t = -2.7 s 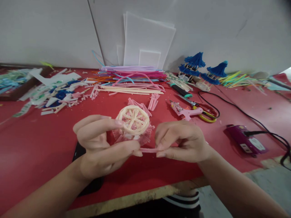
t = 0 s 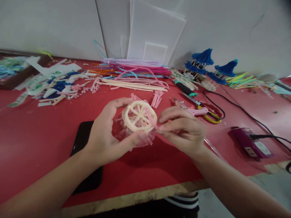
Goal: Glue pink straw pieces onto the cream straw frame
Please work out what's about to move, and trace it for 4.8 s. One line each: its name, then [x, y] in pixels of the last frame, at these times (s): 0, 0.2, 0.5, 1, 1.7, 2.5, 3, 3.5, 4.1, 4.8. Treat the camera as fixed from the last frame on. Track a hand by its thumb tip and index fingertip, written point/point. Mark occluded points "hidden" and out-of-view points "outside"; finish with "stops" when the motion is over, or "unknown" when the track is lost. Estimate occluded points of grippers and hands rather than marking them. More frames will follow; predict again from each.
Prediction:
cream wheel frame with pink fringe: [139, 120] [139, 120] [139, 120] [142, 123] [145, 136] [146, 136] [145, 136] [146, 135] [144, 126] [138, 125]
short pink straw piece: [151, 119] [151, 119] [150, 118] [153, 119] [155, 125] [155, 124] [154, 125] [155, 125] [157, 127] [136, 128]
left hand: [143, 130]/[134, 103] [143, 130]/[133, 103] [147, 135]/[134, 104] [154, 148]/[140, 108] [146, 128]/[149, 121] [146, 128]/[149, 122] [145, 128]/[149, 123] [145, 127]/[150, 122] [145, 144]/[141, 106] [135, 137]/[140, 98]
right hand: [157, 130]/[159, 133] [158, 129]/[159, 132] [158, 129]/[159, 132] [162, 138]/[162, 127] [154, 128]/[157, 130] [156, 125]/[156, 129] [156, 126]/[157, 130] [157, 126]/[155, 129] [165, 149]/[162, 123] [181, 103]/[177, 102]

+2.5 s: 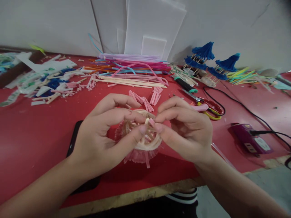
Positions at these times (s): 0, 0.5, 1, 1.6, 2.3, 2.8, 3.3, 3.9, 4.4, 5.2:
cream wheel frame with pink fringe: [143, 135] [143, 135] [143, 135] [142, 125] [135, 124] [134, 125] [135, 124] [135, 123] [138, 127] [139, 128]
short pink straw piece: [153, 123] [153, 124] [153, 124] [155, 125] [134, 127] [128, 129] [130, 128] [127, 124] [133, 131] [133, 132]
pink hot glue gun: [196, 108] [196, 108] [196, 108] [196, 108] [196, 108] [187, 110] [199, 81] [196, 108] [194, 131] [193, 130]
left hand: [143, 127]/[146, 120] [143, 127]/[147, 122] [143, 126]/[148, 120] [143, 143]/[138, 104] [132, 136]/[137, 95] [126, 137]/[130, 92] [123, 145]/[134, 97] [135, 145]/[136, 102] [139, 151]/[144, 105] [139, 149]/[142, 106]
right hand: [154, 123]/[154, 128] [154, 125]/[155, 129] [155, 125]/[154, 129] [164, 149]/[161, 121] [180, 100]/[177, 98] [196, 111]/[187, 105] [181, 103]/[175, 100] unknown

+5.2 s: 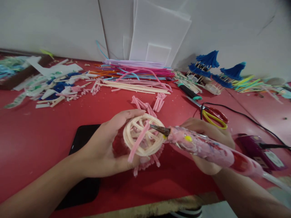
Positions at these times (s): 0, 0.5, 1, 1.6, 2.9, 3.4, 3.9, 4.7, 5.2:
cream wheel frame with pink fringe: [144, 138] [143, 138] [140, 132] [136, 124] [136, 123] [135, 123] [133, 121] [140, 136] [139, 136]
short pink straw piece: [138, 142] [137, 142] [135, 138] [135, 135] [135, 134] [135, 133] [129, 124] [138, 141] [137, 142]
pink hot glue gun: [205, 147] [206, 145] [204, 143] [203, 141] [200, 137] [195, 119] [192, 109] [207, 115] [218, 119]
left hand: [143, 160]/[148, 115] [143, 155]/[149, 115] [141, 149]/[139, 109] [137, 138]/[130, 104] [138, 138]/[130, 104] [137, 138]/[128, 104] [141, 137]/[131, 102] [140, 172]/[136, 108] unknown

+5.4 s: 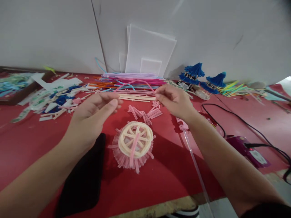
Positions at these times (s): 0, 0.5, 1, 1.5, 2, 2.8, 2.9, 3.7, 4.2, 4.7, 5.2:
short pink straw piece: hidden hidden [147, 101] [148, 98] [147, 100] [143, 105] [143, 105] [155, 109] [155, 137] [150, 138] [148, 138]
bunch of short pink straws: [154, 114] [150, 119] stops
left hand: [118, 101]/[119, 98] [140, 102]/[139, 103] [145, 104]/[145, 103] [147, 97]/[144, 103] [156, 98]/[145, 106] [144, 99]/[137, 104] [144, 100]/[136, 105] [148, 98]/[144, 106] [133, 128]/[141, 123] [141, 136]/[145, 131] [139, 134]/[142, 130]
right hand: [157, 97]/[154, 98] [151, 112]/[147, 114] [146, 102]/[144, 103] [145, 102]/[146, 100] [147, 103]/[145, 103] [146, 113]/[153, 114] [146, 114]/[154, 115] [165, 116]/[166, 119] [165, 145]/[166, 147] [160, 145]/[160, 146] [159, 144]/[156, 146]

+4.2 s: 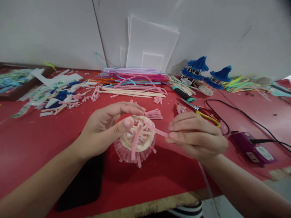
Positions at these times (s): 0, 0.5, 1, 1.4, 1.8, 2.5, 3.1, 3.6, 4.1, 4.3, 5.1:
short pink straw piece: [135, 142] [135, 143] [134, 143] [134, 144] [135, 142] [135, 143] [134, 142] [134, 143] [135, 140] [135, 141] [133, 152]
short pink straw piece: [158, 131] [152, 132] [150, 132] [150, 133] [154, 133] [146, 127] [142, 125] [142, 126] [151, 130] [151, 131] [154, 148]
left hand: [134, 120]/[143, 115] [143, 129]/[147, 123] [141, 128]/[144, 123] [142, 129]/[146, 121] [134, 123]/[142, 118] [136, 131]/[139, 117] [138, 129]/[134, 122] [138, 130]/[135, 120] [128, 168]/[126, 108] [141, 165]/[129, 113] [132, 160]/[132, 123]
right hand: [168, 139]/[170, 141] [162, 139]/[162, 140] [161, 138]/[158, 140] [162, 138]/[158, 140] [156, 147]/[159, 131] [146, 129]/[148, 127] [140, 126]/[143, 128] [139, 126]/[144, 130] [186, 96]/[176, 102] [182, 113]/[168, 121] [165, 162]/[160, 145]

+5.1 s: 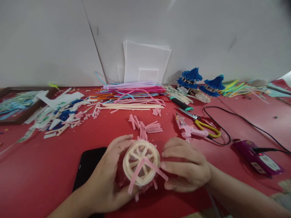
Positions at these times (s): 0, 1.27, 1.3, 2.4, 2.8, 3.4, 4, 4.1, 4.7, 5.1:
cream wheel frame with pink fringe: [141, 163] [143, 164] [143, 164] [142, 164] [139, 163] [134, 166] [133, 167] [133, 168] [134, 166] [134, 166]
short pink straw piece: [135, 175] [137, 171] [137, 171] [137, 170] [140, 170] [141, 160] [141, 151] [141, 149] [141, 141] [139, 141]
short pink straw piece: [156, 169] [153, 164] [153, 164] [152, 161] [150, 156] [142, 144] [139, 148] [139, 149] [155, 163] [157, 157]
left hand: [135, 181]/[133, 144] [140, 180]/[136, 146] [140, 180]/[136, 146] [141, 178]/[134, 146] [141, 184]/[138, 147] [115, 150]/[120, 149] [131, 152]/[134, 152] [130, 152]/[134, 152] [129, 151]/[132, 153] [133, 154]/[137, 152]
right hand: [167, 186]/[161, 168] [158, 184]/[159, 173] [158, 183]/[159, 173] [159, 182]/[159, 173] [156, 179]/[157, 174] [160, 155]/[154, 156] [140, 155]/[141, 159] [141, 155]/[142, 161] [156, 158]/[156, 166] [160, 158]/[159, 161]

